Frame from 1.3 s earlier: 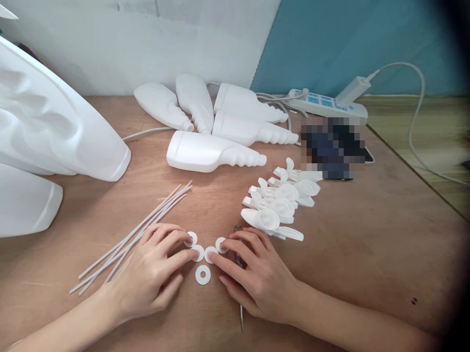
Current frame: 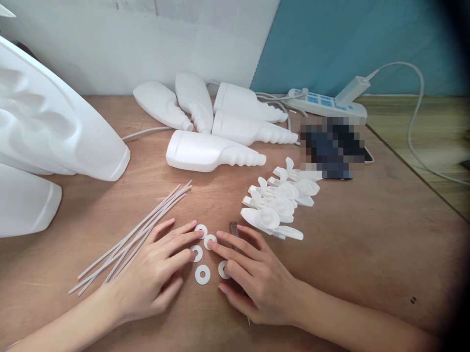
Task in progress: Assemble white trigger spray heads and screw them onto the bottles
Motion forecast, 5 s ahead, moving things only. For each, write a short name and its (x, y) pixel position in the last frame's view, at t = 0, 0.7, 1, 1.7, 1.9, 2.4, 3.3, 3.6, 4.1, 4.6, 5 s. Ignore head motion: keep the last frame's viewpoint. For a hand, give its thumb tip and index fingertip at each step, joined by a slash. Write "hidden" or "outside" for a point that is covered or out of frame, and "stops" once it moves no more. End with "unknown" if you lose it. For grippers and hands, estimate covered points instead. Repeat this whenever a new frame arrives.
white ring gasket: (201, 232) (200, 231) (193, 235) (190, 241) (189, 242) (187, 246) (198, 231) (193, 238) (188, 243) (195, 244) (195, 244)
white ring gasket: (210, 242) (214, 231) (216, 234) (219, 240) (221, 242) (223, 246) (212, 236) (217, 228) (218, 225) stops
white ring gasket: (224, 269) (225, 268) (215, 257) (211, 244) (212, 246) (212, 248) (211, 253) (213, 252) (211, 253) (210, 237) (212, 241)
left hand: (176, 268)/(196, 263) (178, 264)/(198, 259) (178, 261)/(204, 252) (180, 260)/(202, 246) (181, 262)/(204, 252) (181, 257)/(201, 249) (179, 258)/(200, 251) (180, 259)/(197, 258) (181, 258)/(194, 260) (183, 264)/(199, 266) (184, 263)/(199, 265)
right hand: (225, 280)/(227, 278) (224, 277)/(227, 271) (229, 271)/(216, 260) (227, 273)/(211, 245) (227, 276)/(210, 248) (226, 273)/(213, 250) (226, 273)/(212, 255) (227, 274)/(210, 260) (225, 282)/(208, 271) (226, 276)/(209, 259) (225, 278)/(210, 265)

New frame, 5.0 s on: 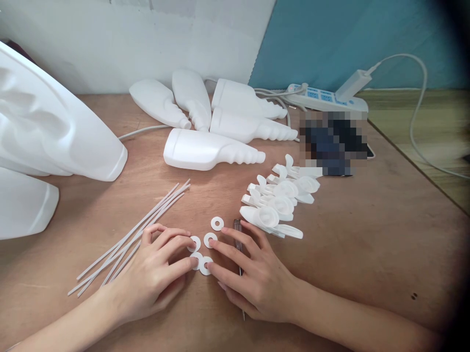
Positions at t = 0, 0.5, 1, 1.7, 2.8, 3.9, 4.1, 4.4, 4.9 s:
white ring gasket: (217, 223) (217, 223) (217, 223) (217, 223) (209, 245) (209, 242) stops
white ring gasket: (211, 241) (207, 236) (211, 238) (210, 245) (216, 260) (215, 254) stops
white ring gasket: (206, 266) (208, 256) (207, 256) (207, 264) (210, 277) stops
clear-handled screwdriver: (240, 266) (240, 266) (240, 266) (233, 247) (234, 242) stops
white plastic bottle: (70, 127) (70, 127) (70, 127) (70, 127) (70, 127) (72, 132) (77, 131) (83, 130) (113, 147)
left hand: (182, 263)/(198, 265) (184, 267)/(201, 269) (185, 266)/(202, 268) (182, 260)/(199, 259) (183, 266)/(202, 252) (102, 172)/(73, 163) unknown
right hand: (224, 277)/(209, 265) (223, 275)/(208, 255) (223, 274)/(207, 255) (226, 279)/(207, 264) (229, 278)/(210, 259) (243, 305)/(217, 307) (250, 291)/(220, 299) (249, 298)/(228, 310) unknown

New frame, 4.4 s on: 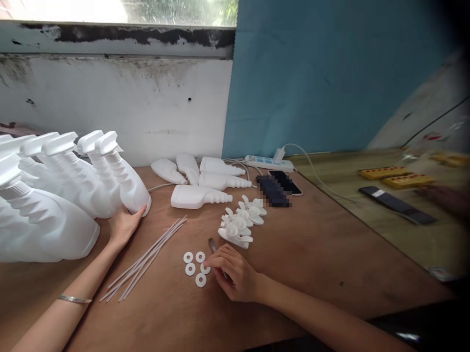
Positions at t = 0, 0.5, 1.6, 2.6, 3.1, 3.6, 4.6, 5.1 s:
white plastic bottle: (132, 189) (151, 196) (190, 174) (169, 162) (179, 154) stops
white trigger spray head: (108, 144) (153, 140) (260, 152) (377, 119) (267, 156) (200, 178) (144, 271) hidden
thin white dip tube: hidden hidden hidden (282, 121) (272, 155) (265, 181) (211, 243) (149, 249)
left hand: (145, 205)/(134, 211) (148, 217)/(140, 214) (160, 181)/(150, 151) (154, 163)/(161, 173) (171, 149)/(170, 157) (170, 156)/(168, 160) (149, 305)/(158, 281) unknown
right hand: (220, 271)/(206, 268) (160, 208)/(175, 173) (233, 142)/(230, 149) (361, 99)/(333, 122) unknown

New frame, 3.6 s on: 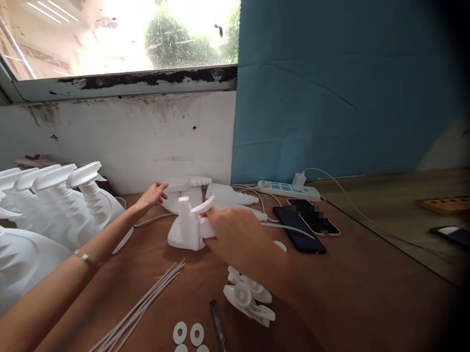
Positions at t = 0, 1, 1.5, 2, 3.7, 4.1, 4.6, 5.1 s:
white ring gasket: hidden hidden hidden hidden (169, 332) (171, 333) (169, 344) (168, 348)
clear-handled screwdriver: (220, 330) (220, 330) hidden hidden hidden (193, 298) (198, 288) (195, 304)
white trigger spray head: (191, 221) outside hidden hidden (153, 351) outside outside outside
thin white dip tube: (283, 227) (202, 331) (122, 319) (106, 322) hidden hidden hidden hidden
left hand: (169, 185)/(168, 188) outside unknown
right hand: (215, 228)/(212, 231) outside outside (144, 343)/outside unknown

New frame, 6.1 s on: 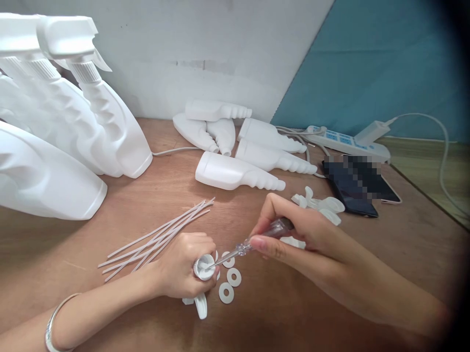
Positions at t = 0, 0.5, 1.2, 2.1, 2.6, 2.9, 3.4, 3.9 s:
white ring gasket: (206, 266) (208, 266) (219, 271) (225, 275) stops
clear-handled screwdriver: (250, 244) (251, 261) (260, 265) (256, 266) (272, 289) (267, 313) (259, 347) (254, 342)
white trigger spray head: (201, 286) (203, 285) (205, 285) (205, 284) (209, 275) (240, 222) (255, 207) (273, 186)
left hand: (214, 267)/(202, 269) (213, 268)/(204, 270) (217, 268)/(213, 273) (220, 267)/(212, 272) (231, 257)/(213, 262) (248, 213)/(242, 215) (263, 208)/(248, 199) (279, 194)/(267, 185)
right hand: (251, 237)/(265, 243) (262, 257)/(270, 272) (270, 261)/(279, 278) (260, 265)/(260, 284) (282, 297)/(289, 325) unknown

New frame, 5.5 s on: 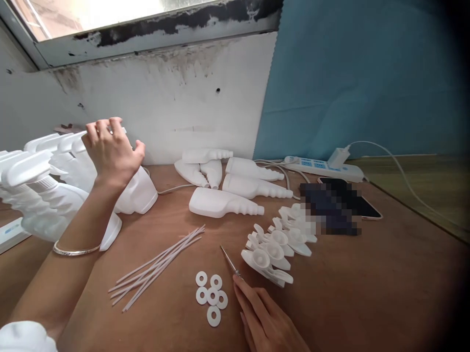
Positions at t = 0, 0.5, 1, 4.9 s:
white spray bottle with trigger head: (131, 181) (156, 204) (181, 228) (164, 224)
right hand: (251, 309)/(234, 286) (243, 318)/(226, 308) (226, 303)/(236, 252) (237, 313)/(221, 258)

